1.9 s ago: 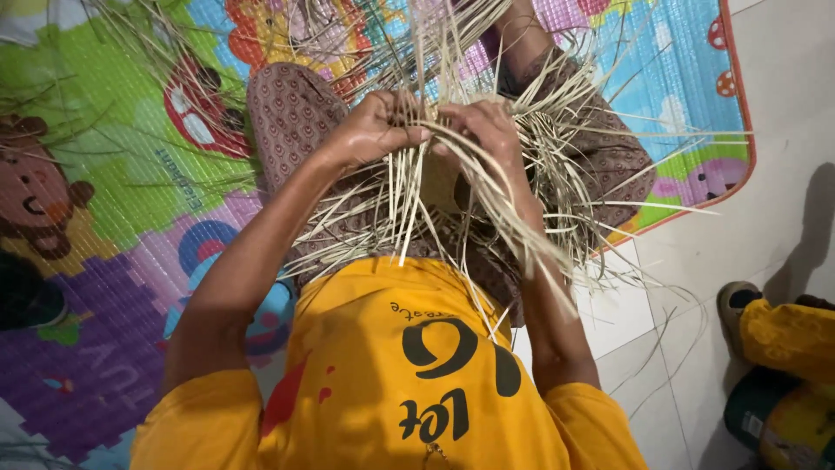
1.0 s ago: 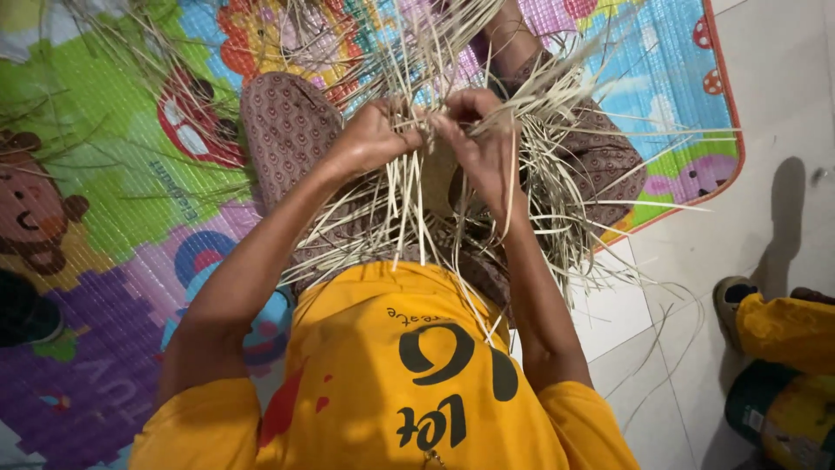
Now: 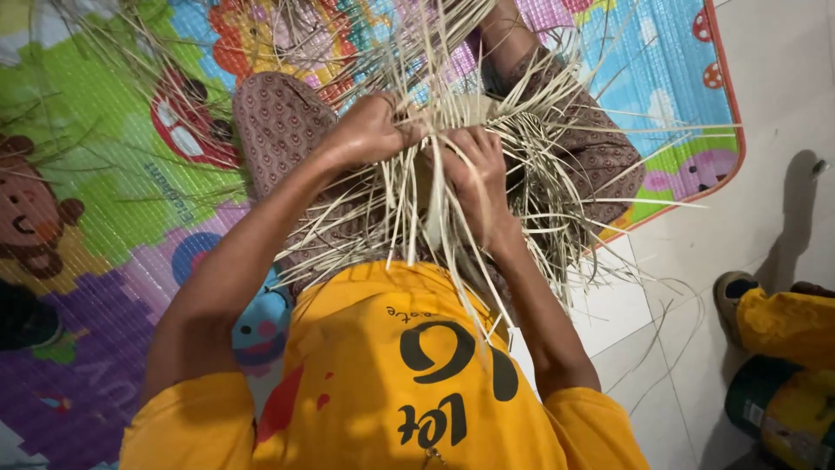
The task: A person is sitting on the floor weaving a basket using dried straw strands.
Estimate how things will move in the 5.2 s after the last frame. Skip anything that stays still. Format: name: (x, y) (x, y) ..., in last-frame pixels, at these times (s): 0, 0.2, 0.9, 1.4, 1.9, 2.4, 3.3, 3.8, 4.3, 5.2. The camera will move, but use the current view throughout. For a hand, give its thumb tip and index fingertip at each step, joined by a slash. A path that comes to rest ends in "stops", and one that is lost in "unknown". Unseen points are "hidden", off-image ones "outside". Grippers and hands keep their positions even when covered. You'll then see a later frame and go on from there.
left hand: (424, 134)/(400, 128) (408, 147)/(402, 139) (418, 137)/(419, 129) (425, 141)/(428, 128) (421, 143)/(437, 129) (427, 141)/(419, 132) (413, 143)/(437, 132) (442, 133)/(439, 113) (441, 131)/(429, 128) (442, 129)/(431, 113)
right hand: (418, 157)/(431, 158) (428, 138)/(433, 141) (434, 158)/(435, 154) (462, 101)/(457, 102) (442, 130)/(446, 124) (457, 182)/(469, 143) (467, 111)/(474, 110) (467, 142)/(454, 142) (489, 228)/(484, 202) (467, 107)/(456, 119)

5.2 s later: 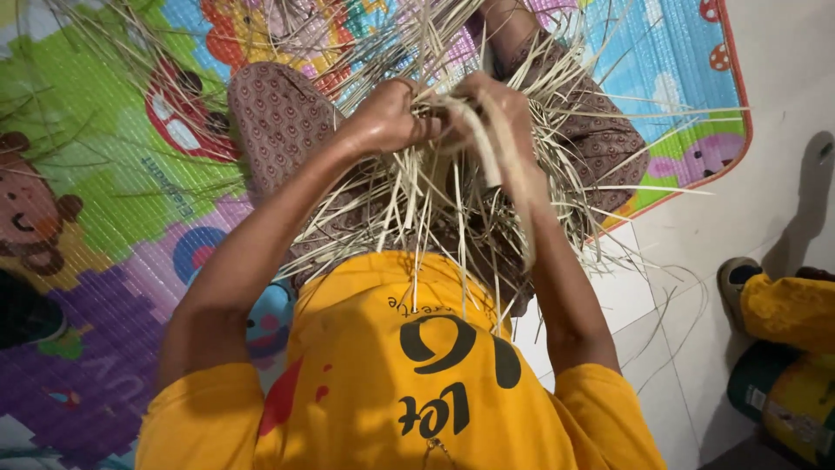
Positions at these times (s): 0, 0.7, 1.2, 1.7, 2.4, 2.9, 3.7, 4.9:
left hand: (439, 117)/(428, 101) (438, 127)/(425, 105) (437, 119)/(422, 110) (432, 104)/(426, 100) (441, 127)/(423, 104) (428, 129)/(421, 122) (441, 126)/(423, 105) (423, 131)/(422, 131)
right hand: (464, 93)/(453, 106) (484, 150)/(477, 139) (475, 153)/(475, 144) (462, 132)/(459, 115) (444, 126)/(446, 127) (460, 141)/(447, 124) (459, 124)/(467, 105) (464, 108)/(470, 99)

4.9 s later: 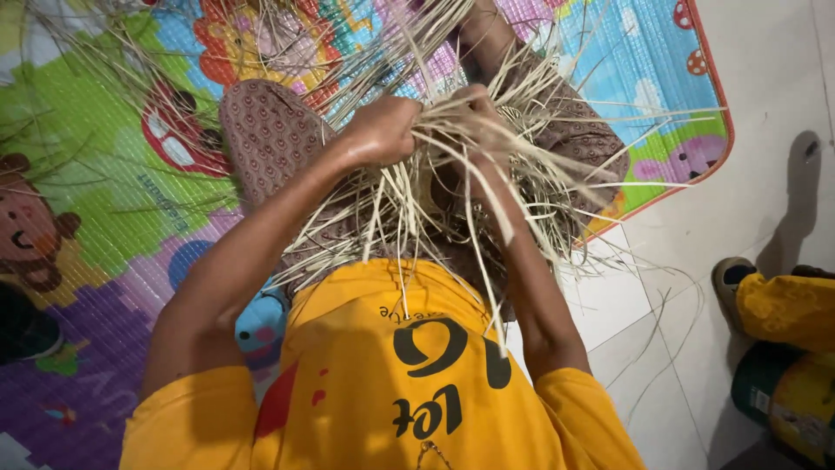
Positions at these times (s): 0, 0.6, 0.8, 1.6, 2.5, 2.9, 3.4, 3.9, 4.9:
left hand: (411, 138)/(410, 138) (441, 125)/(413, 122) (420, 131)/(421, 128) (419, 131)/(417, 96) (407, 132)/(420, 115) (445, 125)/(424, 121) (415, 134)/(420, 108) (433, 131)/(429, 117) (416, 131)/(426, 116)
right hand: (448, 113)/(454, 104) (440, 147)/(439, 146) (473, 138)/(459, 118) (446, 132)/(447, 125) (452, 128)/(450, 128) (486, 109)/(499, 133) (458, 114)/(461, 104) (475, 157)/(472, 135) (476, 116)/(482, 91)

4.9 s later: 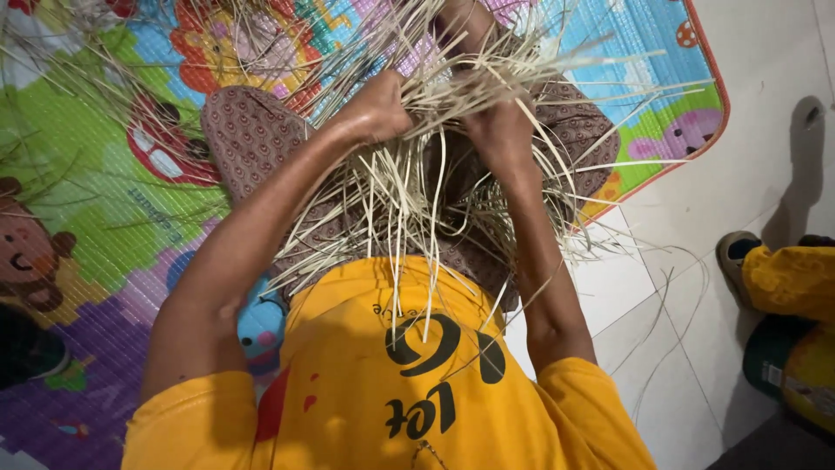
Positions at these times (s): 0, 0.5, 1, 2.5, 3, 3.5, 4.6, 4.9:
left hand: (402, 126)/(411, 111) (428, 117)/(412, 119) (400, 126)/(402, 100) (438, 127)/(422, 117) (437, 131)/(416, 103) (442, 123)/(412, 96) (440, 122)/(433, 91) (415, 121)/(419, 88)
right hand: (462, 107)/(466, 81) (442, 110)/(446, 95) (448, 190)/(446, 192) (461, 125)/(465, 125) (458, 125)/(459, 127) (459, 126)/(462, 130) (477, 124)/(485, 155) (464, 108)/(469, 111)

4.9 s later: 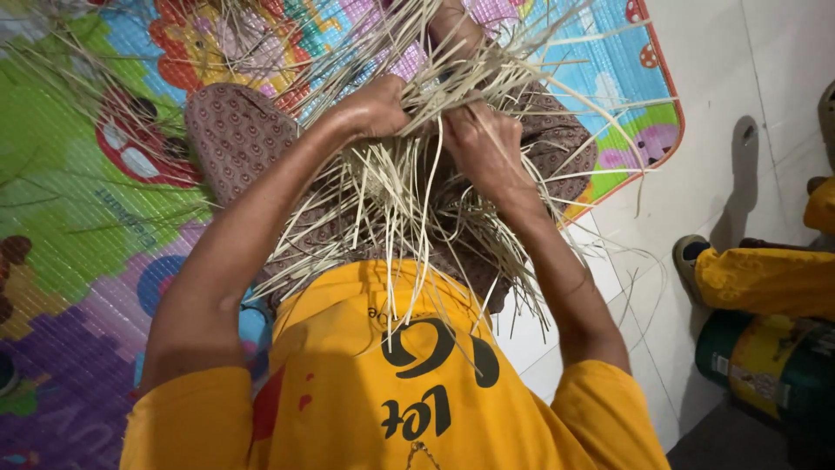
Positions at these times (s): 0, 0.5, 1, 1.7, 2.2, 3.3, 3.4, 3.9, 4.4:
partly woven straw basket: (438, 157) (443, 157) (442, 157) (441, 157) (437, 156) (432, 157) (433, 158) (432, 161) (419, 160)
left hand: (401, 127)/(404, 95) (411, 119)/(407, 117) (410, 125)/(407, 110) (423, 131)/(399, 104) (414, 127)/(414, 126) (420, 137)/(408, 121) (398, 140)/(388, 121) (344, 141)/(340, 135) (328, 50)/(345, 67)
right hand: (450, 115)/(454, 117) (547, 20)/(556, 2) (476, 135)/(467, 132) (457, 219)/(440, 218) (436, 137)/(439, 130) (431, 165)/(437, 163) (424, 172)/(422, 173) (295, 194)/(279, 176) (278, 218)/(250, 160)

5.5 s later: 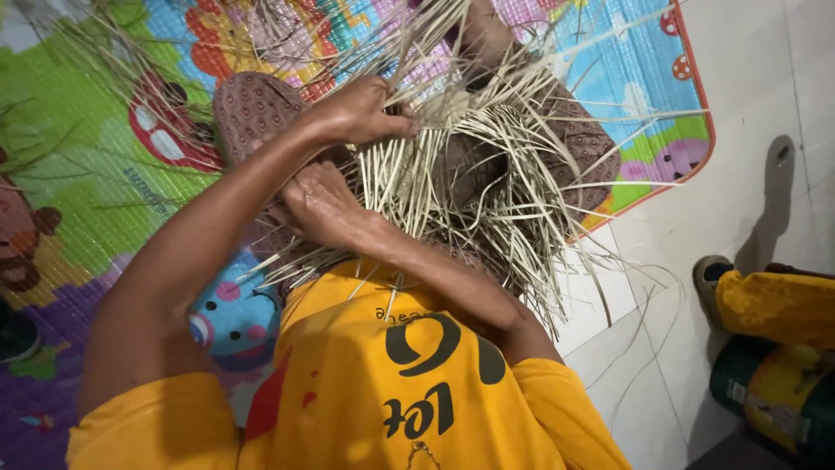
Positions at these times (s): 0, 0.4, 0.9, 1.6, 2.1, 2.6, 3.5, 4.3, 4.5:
partly woven straw basket: (453, 162) (458, 155) (475, 163) (450, 158) (454, 163) (450, 159) (440, 157) (446, 158) (447, 159)
left hand: (416, 128)/(398, 105) (411, 120)/(386, 114) (426, 124)/(412, 122) (417, 117)/(384, 122) (422, 124)/(382, 113) (414, 127)/(376, 115) (416, 125)/(396, 95) (408, 121)/(375, 110) (412, 121)/(370, 111)
right hand: (266, 201)/(255, 148) (295, 205)/(269, 186) (451, 177)/(460, 191) (435, 173)/(465, 141) (460, 152)/(462, 135) (480, 100)/(476, 95) (443, 113)/(447, 114) (420, 143)/(416, 140) (419, 146)/(413, 140)

